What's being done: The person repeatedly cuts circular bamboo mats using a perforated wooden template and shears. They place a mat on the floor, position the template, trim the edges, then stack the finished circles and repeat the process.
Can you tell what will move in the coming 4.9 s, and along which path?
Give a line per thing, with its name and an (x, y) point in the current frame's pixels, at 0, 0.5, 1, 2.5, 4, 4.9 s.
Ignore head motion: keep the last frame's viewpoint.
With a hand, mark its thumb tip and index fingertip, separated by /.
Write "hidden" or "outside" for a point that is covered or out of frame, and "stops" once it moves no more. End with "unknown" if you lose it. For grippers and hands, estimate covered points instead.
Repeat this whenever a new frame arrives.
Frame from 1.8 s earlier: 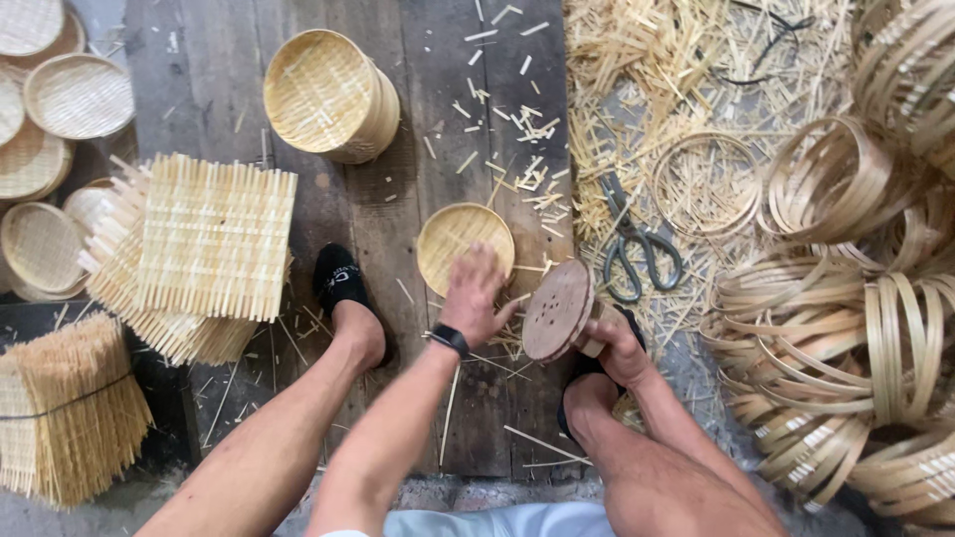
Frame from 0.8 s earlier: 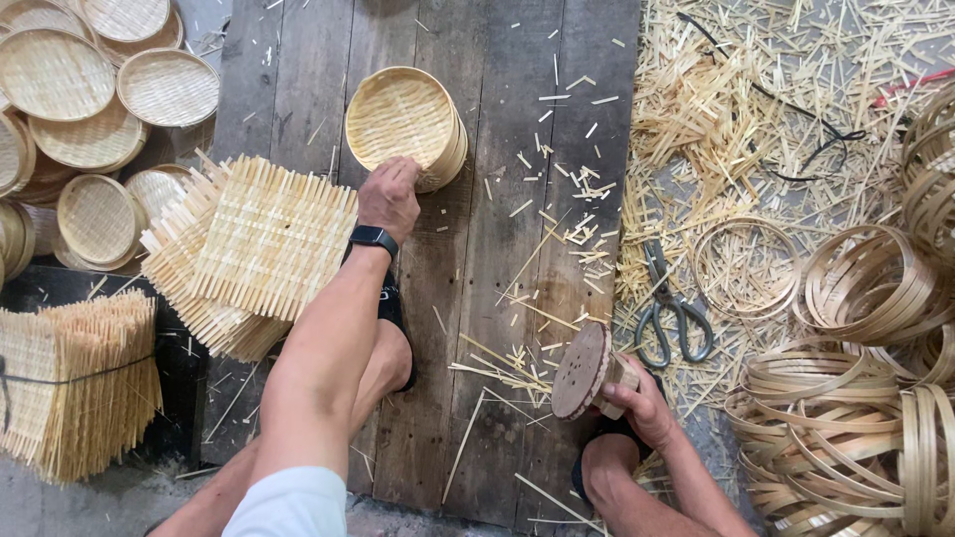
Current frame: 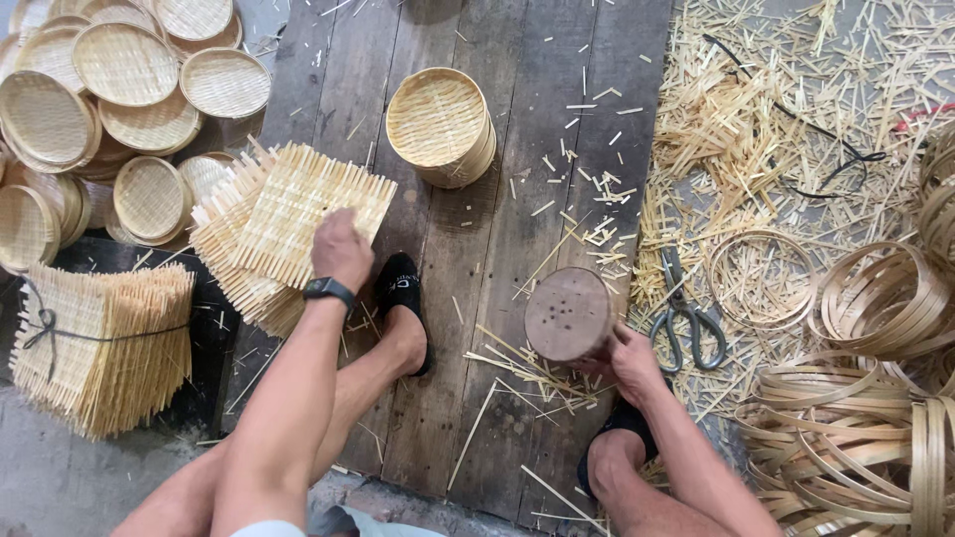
woven bamboo mat: (313, 218) (247, 182) (325, 227) (531, 267) (563, 307) (563, 307)
thin bamboo hoop: (761, 280) (761, 280) (761, 280) (761, 280) (761, 278) (611, 472)
left hand: (366, 232)/(351, 203) (272, 217)/(263, 192) (343, 288)/(332, 252) (482, 321)/(520, 304) (474, 284)/(446, 259) (575, 256)/(572, 339)
right hand: (605, 328)/(592, 322) (601, 341)/(596, 330) (623, 355)/(615, 351) (659, 336)/(619, 333) (729, 306)/(726, 310) (588, 348)/(588, 332)

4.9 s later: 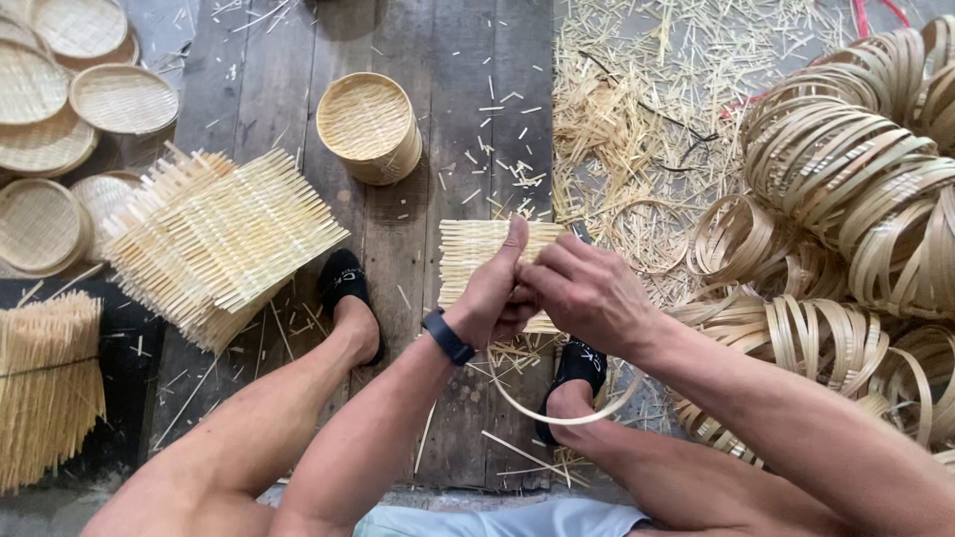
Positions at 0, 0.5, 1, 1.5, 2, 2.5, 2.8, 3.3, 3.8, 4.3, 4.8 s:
woven bamboo mat: (500, 276) (500, 276) (500, 276) (500, 276) (500, 276) (500, 276) (500, 276) (504, 271) (518, 270) (521, 266) (503, 283)
thin bamboo hoop: (564, 358) (502, 220) (508, 294) (500, 286) (500, 284) (501, 286) (501, 286) (502, 284) (510, 289) (511, 288) (501, 293)
left hand: (507, 218)/(515, 290) (424, 206)/(453, 223) (465, 230)/(461, 252) (457, 273)/(451, 266) (456, 279)/(449, 273) (457, 281)/(448, 273) (459, 281)/(452, 271) (473, 255)/(467, 253) (502, 253)/(500, 252) (502, 250)/(502, 253) (499, 252)/(493, 263)
right hand: (530, 290)/(528, 275) (579, 203)/(557, 216) (560, 238)/(562, 268) (543, 278)/(550, 271) (545, 277)/(549, 269) (543, 277)/(550, 273) (545, 278)/(551, 273) (520, 287)/(528, 255) (474, 349)/(487, 286) (473, 341)/(481, 282) (507, 261)/(510, 266)

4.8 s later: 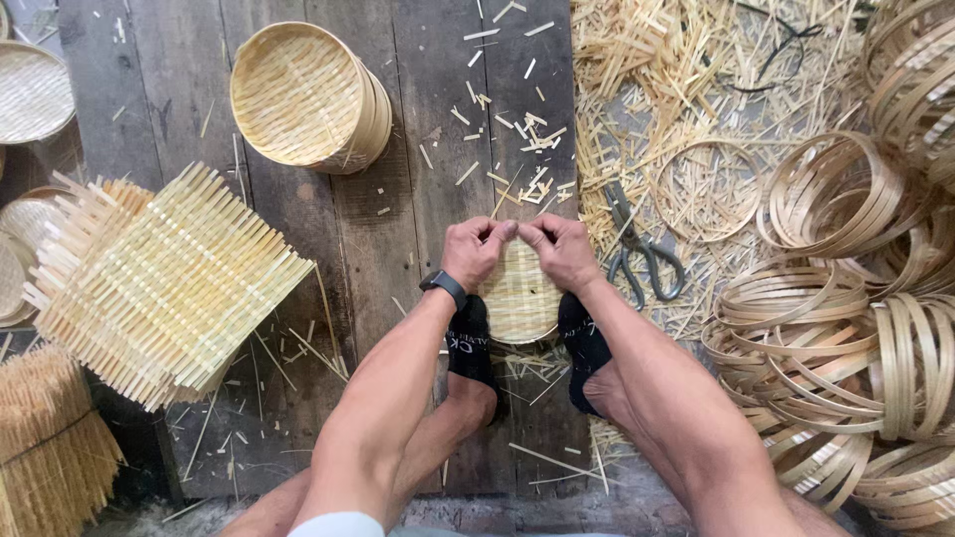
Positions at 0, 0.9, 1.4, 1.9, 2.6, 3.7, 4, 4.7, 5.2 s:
perforated wooden disc template: hidden (504, 263) (519, 251) (529, 268) (532, 276) (521, 270) (517, 269) (522, 273) (512, 270)
woven bamboo mat: (518, 283) (510, 268) (523, 256) (532, 268) (532, 274) (521, 269) (516, 266) (523, 273) (514, 269)
dark metal shears: (633, 246) (614, 225) (632, 259) (592, 279) (587, 250) (593, 254) (580, 254) stops
left hand: (510, 223)/(505, 232) (505, 329)/(504, 301) (545, 280)/(514, 225) (547, 293)/(523, 243) (525, 302)/(542, 254) (532, 302)/(499, 236) (527, 294)/(503, 234) (506, 305)/(527, 241) (528, 296)/(493, 231)
right hand: (522, 231)/(525, 235) (614, 280)/(634, 253) (631, 306)/(644, 283) (609, 306)/(630, 289) (611, 272)/(635, 255) (620, 269)/(637, 257) (607, 267)/(626, 257) (601, 274)/(624, 252) (611, 271)/(627, 267)

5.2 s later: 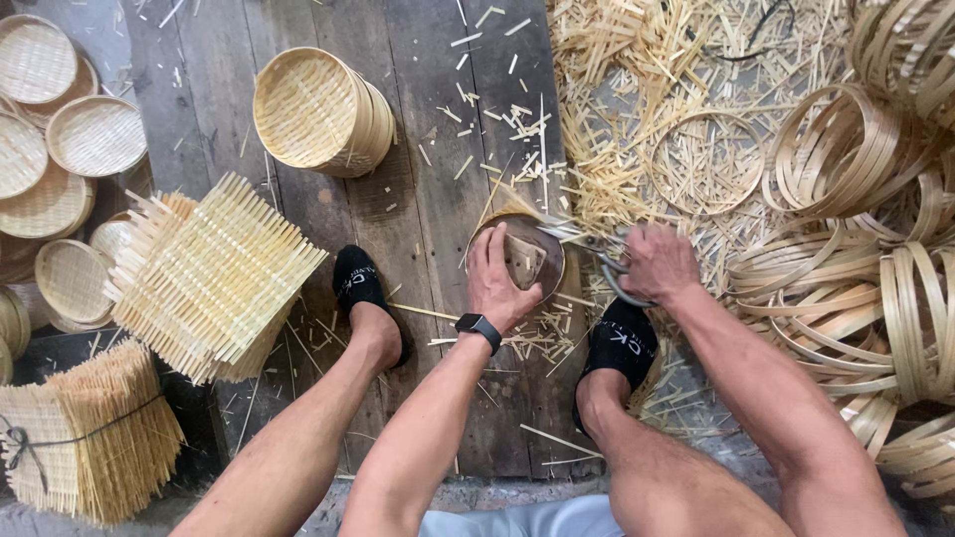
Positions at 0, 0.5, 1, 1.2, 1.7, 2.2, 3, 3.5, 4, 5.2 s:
perforated wooden disc template: (519, 260) (523, 262) (523, 265) (521, 265) (528, 262) (529, 267) (541, 280) (540, 277) (539, 277) (554, 255)
woven bamboo mat: (518, 257) (521, 260) hidden hidden hidden hidden hidden hidden hidden (540, 237)
thin bamboo hoop: hidden hidden hidden hidden hidden hidden (542, 278) (541, 277) (540, 277) (539, 237)
dark metal shears: (597, 245) (606, 250) (604, 245) (588, 243) (629, 254) (623, 250) (647, 231) stops
left hand: (537, 285)/(497, 223) (542, 295)/(522, 231) (535, 307)/(547, 246) (530, 313)/(549, 252) (556, 271)/(497, 233) (523, 249)/(479, 234) (530, 236)/(527, 226) (498, 249)/(489, 248) (497, 269)/(494, 266) (523, 239)/(524, 225)
right hand: (627, 258)/(643, 253) (625, 263)/(648, 257) (631, 260)/(648, 248) (611, 267)/(632, 248) (637, 276)/(666, 269) (635, 273)/(655, 280) (578, 264)/(579, 257) (579, 280)/(584, 275) (586, 274)/(583, 275) (553, 285)/(578, 261)

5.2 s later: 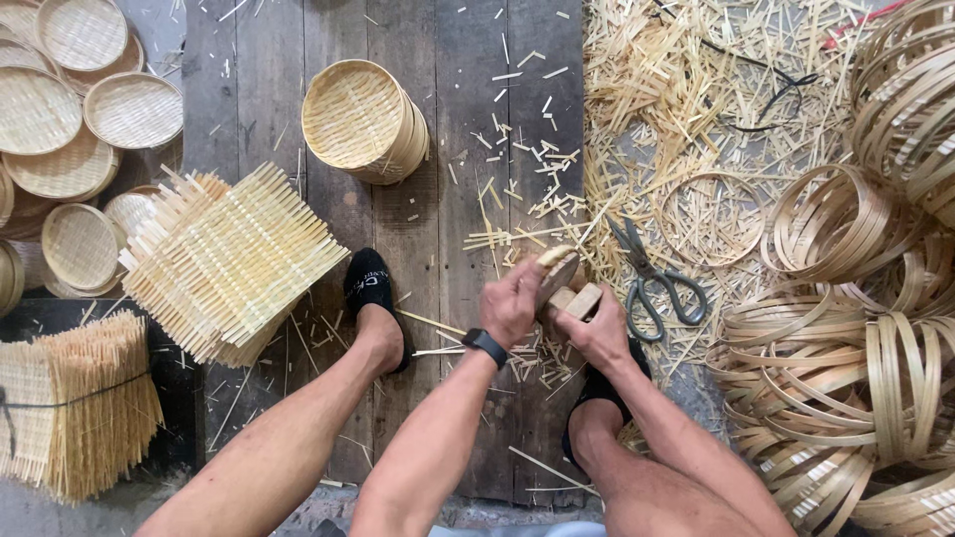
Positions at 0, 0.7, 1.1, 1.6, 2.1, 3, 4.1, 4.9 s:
perforated wooden disc template: (560, 285) (577, 334) (580, 327) (584, 328) (583, 326) (534, 281) hidden hidden
woven bamboo mat: (551, 265) (501, 276) (383, 111) (350, 109) stops
thin bamboo hoop: (549, 265) (501, 276) (383, 111) (350, 109) stops
woven bamboo mat: (249, 255) (249, 255) (249, 255) (249, 255) (249, 255) (253, 255) (525, 285) (525, 283)
left hand: (533, 265)/(534, 253) (475, 326)/(494, 306) (390, 179)/(402, 166) (375, 168)/(384, 159) (377, 167)/(388, 158) (299, 242)/(284, 214) (476, 283)/(468, 272) (488, 258)/(480, 233)
right hand: (555, 314)/(581, 295) (614, 344)/(595, 319) (612, 338)/(596, 317) (620, 334)/(600, 319) (617, 334)/(597, 318) (568, 294)/(559, 296) (569, 294)/(575, 287) (676, 240)/(668, 238)

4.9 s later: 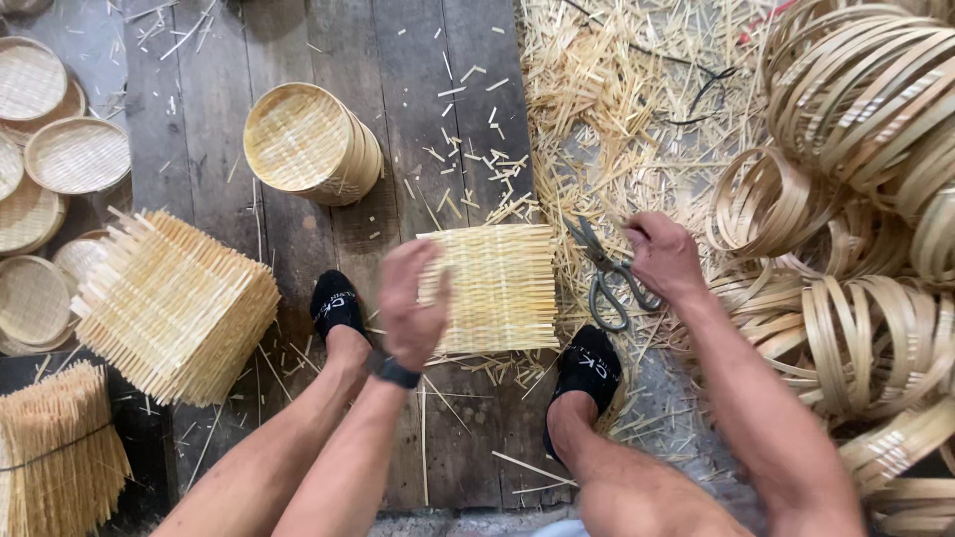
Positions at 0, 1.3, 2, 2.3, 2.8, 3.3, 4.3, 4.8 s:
thin bamboo hoop: (652, 201) (495, 291) stops
left hand: (450, 268)/(439, 244) (412, 232)/(428, 253) (436, 246)/(446, 270) (444, 269)/(444, 265) (449, 282)/(445, 275) (448, 279)/(441, 271) (453, 284)/(445, 275) (452, 286)/(445, 282)
right hand: (631, 233)/(624, 231) (560, 219)/(544, 246) (564, 230)/(571, 260) (548, 271)/(550, 262) (546, 277)/(551, 266) (542, 272)/(549, 262) (548, 267)/(552, 261) (540, 261)/(548, 253)

